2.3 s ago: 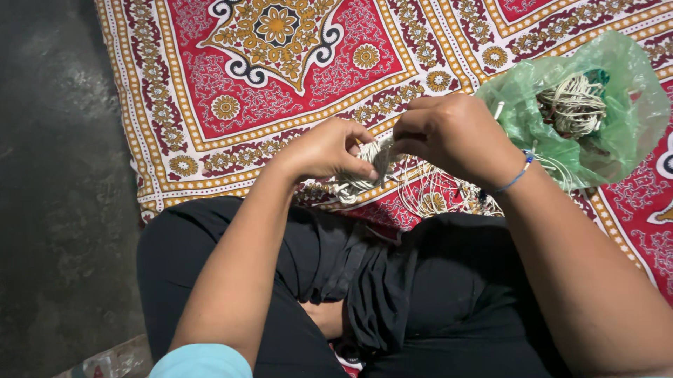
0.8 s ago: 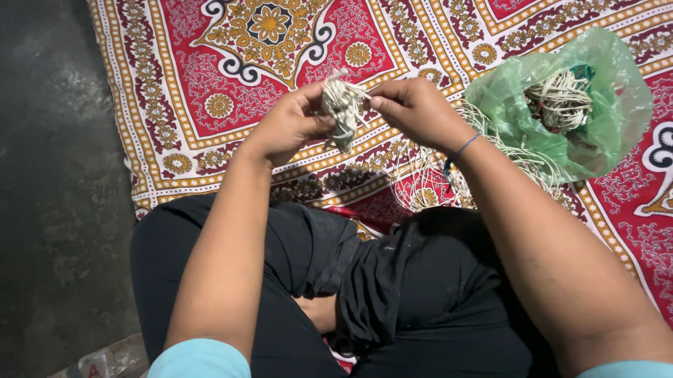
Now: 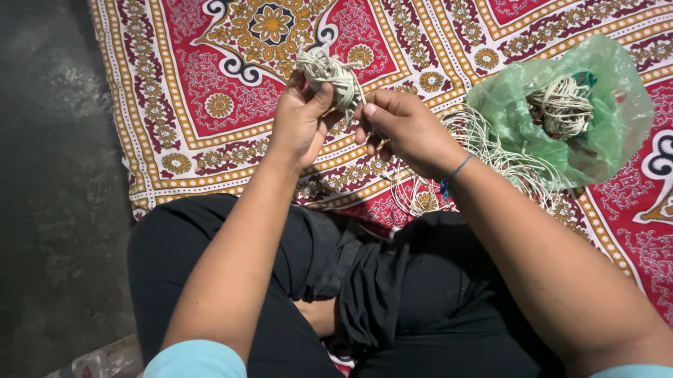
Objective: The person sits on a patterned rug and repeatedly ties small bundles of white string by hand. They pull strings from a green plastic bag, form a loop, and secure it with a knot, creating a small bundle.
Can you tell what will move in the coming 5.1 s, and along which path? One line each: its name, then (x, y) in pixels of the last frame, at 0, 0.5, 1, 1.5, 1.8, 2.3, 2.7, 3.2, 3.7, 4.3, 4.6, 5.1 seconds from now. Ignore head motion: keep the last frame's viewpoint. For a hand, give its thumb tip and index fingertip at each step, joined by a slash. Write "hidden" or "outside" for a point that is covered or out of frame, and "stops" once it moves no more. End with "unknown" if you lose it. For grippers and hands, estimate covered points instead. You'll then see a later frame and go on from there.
bundle of white string: (330, 76) (326, 77) (319, 78) (326, 80) (328, 93) (325, 99) (326, 110) (321, 105) (338, 111) (349, 114) (358, 115) (359, 154)
left hand: (327, 83)/(324, 69) (319, 79)/(318, 71) (316, 77)/(307, 62) (307, 74)/(321, 75) (308, 86)/(328, 92) (300, 87)/(328, 91) (317, 93)/(335, 98) (305, 88)/(324, 92) (325, 98)/(340, 95) (352, 132)/(343, 87) (360, 133)/(343, 107) (349, 166)/(356, 147)
right hand: (366, 107)/(358, 121) (356, 109)/(351, 119) (348, 117)/(337, 120) (329, 124)/(323, 131) (331, 135)/(332, 149) (333, 147)/(332, 162) (339, 153)/(343, 152) (341, 149)/(347, 148) (367, 144)/(376, 145) (368, 147)/(370, 148) (365, 143)/(368, 141) (364, 165)/(370, 158)

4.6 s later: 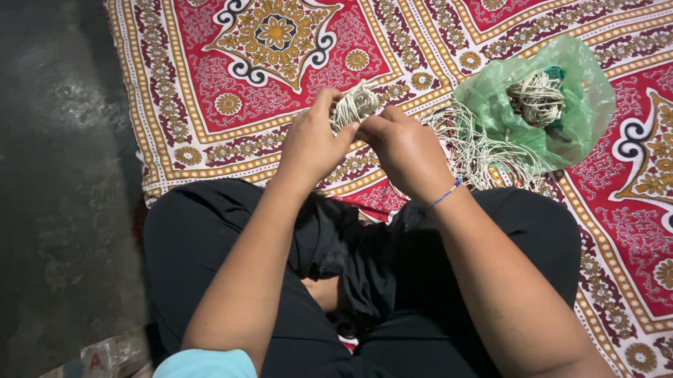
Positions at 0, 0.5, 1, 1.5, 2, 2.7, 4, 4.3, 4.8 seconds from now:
bundle of white string: (354, 108) (355, 148) (367, 157) (351, 110) (344, 106) (334, 112) (333, 123) (322, 114) (361, 136)
left hand: (356, 126)/(338, 99) (344, 161)/(352, 141) (343, 177)/(370, 136) (350, 151)/(355, 85) (344, 113)/(344, 92) (319, 95)/(334, 101) (348, 123)/(345, 117) (346, 132)/(304, 80) (341, 141)/(353, 119)
right hand: (362, 137)/(365, 135) (360, 160)/(367, 152) (397, 123)/(402, 114) (399, 111)/(395, 125) (383, 121)/(381, 140) (340, 162)/(345, 174) (375, 154)/(387, 146) (383, 141)/(387, 137) (374, 150)/(392, 145)

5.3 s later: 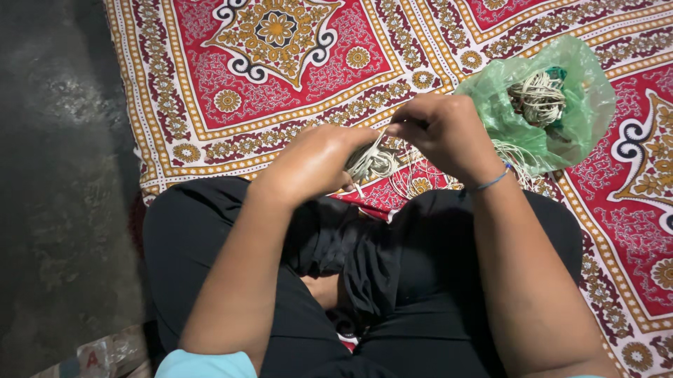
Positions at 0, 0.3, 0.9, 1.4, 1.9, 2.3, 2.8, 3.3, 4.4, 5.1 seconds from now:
bundle of white string: (370, 163) (352, 131) (328, 101) (320, 101) (324, 98) (316, 93) (309, 92) (317, 90) (340, 112) (356, 113)
left hand: (345, 178)/(375, 138) (353, 168)/(367, 99) (330, 116)/(330, 79) (330, 95)/(309, 85) (296, 82)/(313, 92) (294, 80)/(307, 84) (281, 76)/(303, 85) (292, 69)/(310, 74) (338, 105)/(350, 92) (373, 141)/(356, 84)
right hand: (391, 130)/(397, 122) (399, 109)/(399, 113) (376, 128)/(378, 127) (357, 131)/(356, 146) (332, 151)/(341, 158) (328, 150)/(336, 168) (331, 149)/(336, 169) (343, 142)/(348, 149) (394, 145)/(403, 140) (401, 150)/(406, 156)

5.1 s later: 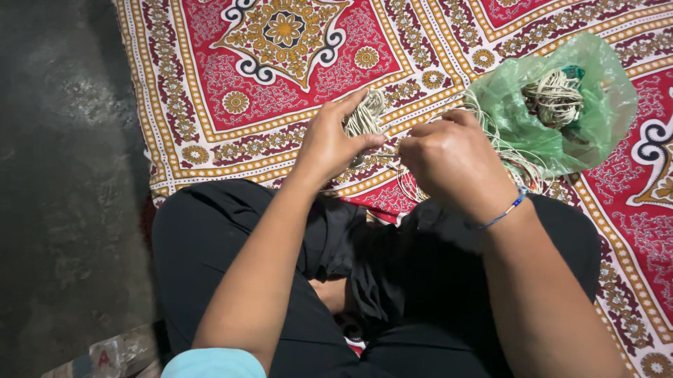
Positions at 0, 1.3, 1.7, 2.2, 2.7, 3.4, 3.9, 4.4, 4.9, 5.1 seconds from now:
bundle of white string: (364, 118) (377, 169) (355, 132) (354, 116) (351, 104) (352, 108) (328, 106) (356, 125) (363, 137) (353, 128)
left hand: (381, 146)/(363, 89) (351, 188)/(397, 143) (331, 140)/(364, 110) (345, 115)/(357, 99) (357, 105)/(354, 88) (328, 87)/(350, 98) (312, 75)/(335, 86) (370, 116)/(371, 97) (374, 122)/(381, 123) (350, 98)/(367, 110)
right hand: (409, 154)/(414, 161) (423, 148)/(418, 132) (421, 139)/(418, 135) (437, 135)/(441, 149) (383, 142)/(366, 153) (343, 160)/(347, 164) (377, 153)/(396, 153) (410, 136)/(414, 129) (402, 141)/(408, 131) (416, 139)/(419, 131)

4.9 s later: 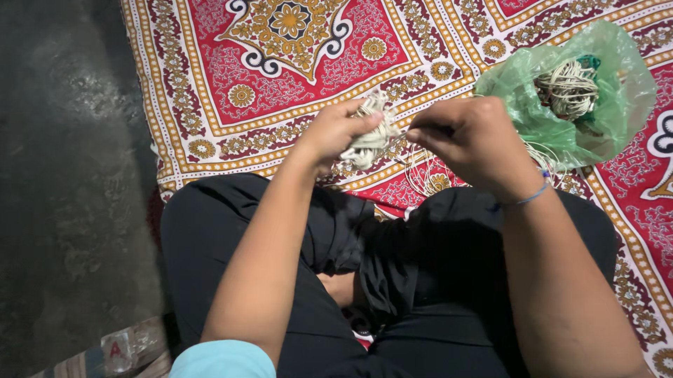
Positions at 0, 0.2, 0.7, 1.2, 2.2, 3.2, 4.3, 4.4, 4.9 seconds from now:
bundle of white string: (368, 132) (358, 123) (364, 127) (384, 167) (361, 126) (327, 70) (324, 82) stops
left hand: (379, 117)/(386, 118) (355, 93)/(372, 105) (362, 96)/(379, 109) (397, 170)/(417, 144) (346, 137)/(373, 112) (345, 84)/(318, 58) (292, 77)/(318, 79) (290, 77)/(317, 76) (291, 71)/(313, 70)
right hand: (407, 136)/(414, 126) (422, 134)/(425, 126) (442, 123)/(440, 120) (416, 142)/(421, 130) (417, 117)/(417, 112) (373, 112)/(352, 107) (337, 119)/(334, 118) (339, 119)/(336, 121) (341, 124)/(344, 130)

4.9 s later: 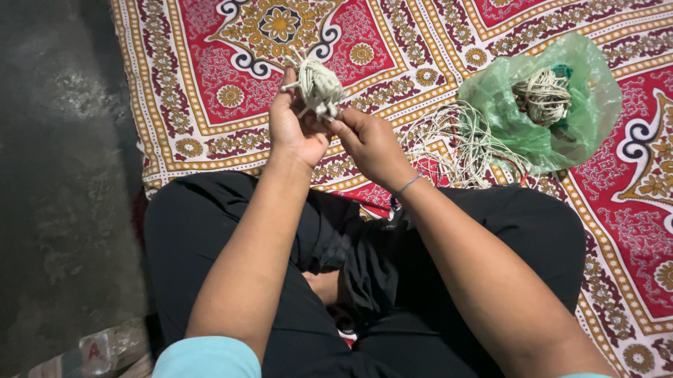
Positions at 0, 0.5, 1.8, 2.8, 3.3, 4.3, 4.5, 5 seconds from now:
bundle of white string: (318, 86) (320, 93) (348, 96) (365, 122) (384, 161) (345, 100) (347, 102) (345, 91)
left hand: (284, 72)/(305, 72) (297, 65)/(320, 79) (367, 111)/(341, 63) (367, 151)/(368, 101) (382, 189)/(397, 137) (336, 100)/(349, 78) (345, 99)/(344, 80) (330, 89)/(335, 75)
right hand: (333, 126)/(336, 132) (346, 134)/(361, 137) (394, 131)/(401, 130) (410, 120)/(415, 114) (405, 122)/(411, 113) (400, 111)/(403, 108) (390, 118)/(396, 128) (393, 113)/(380, 119)

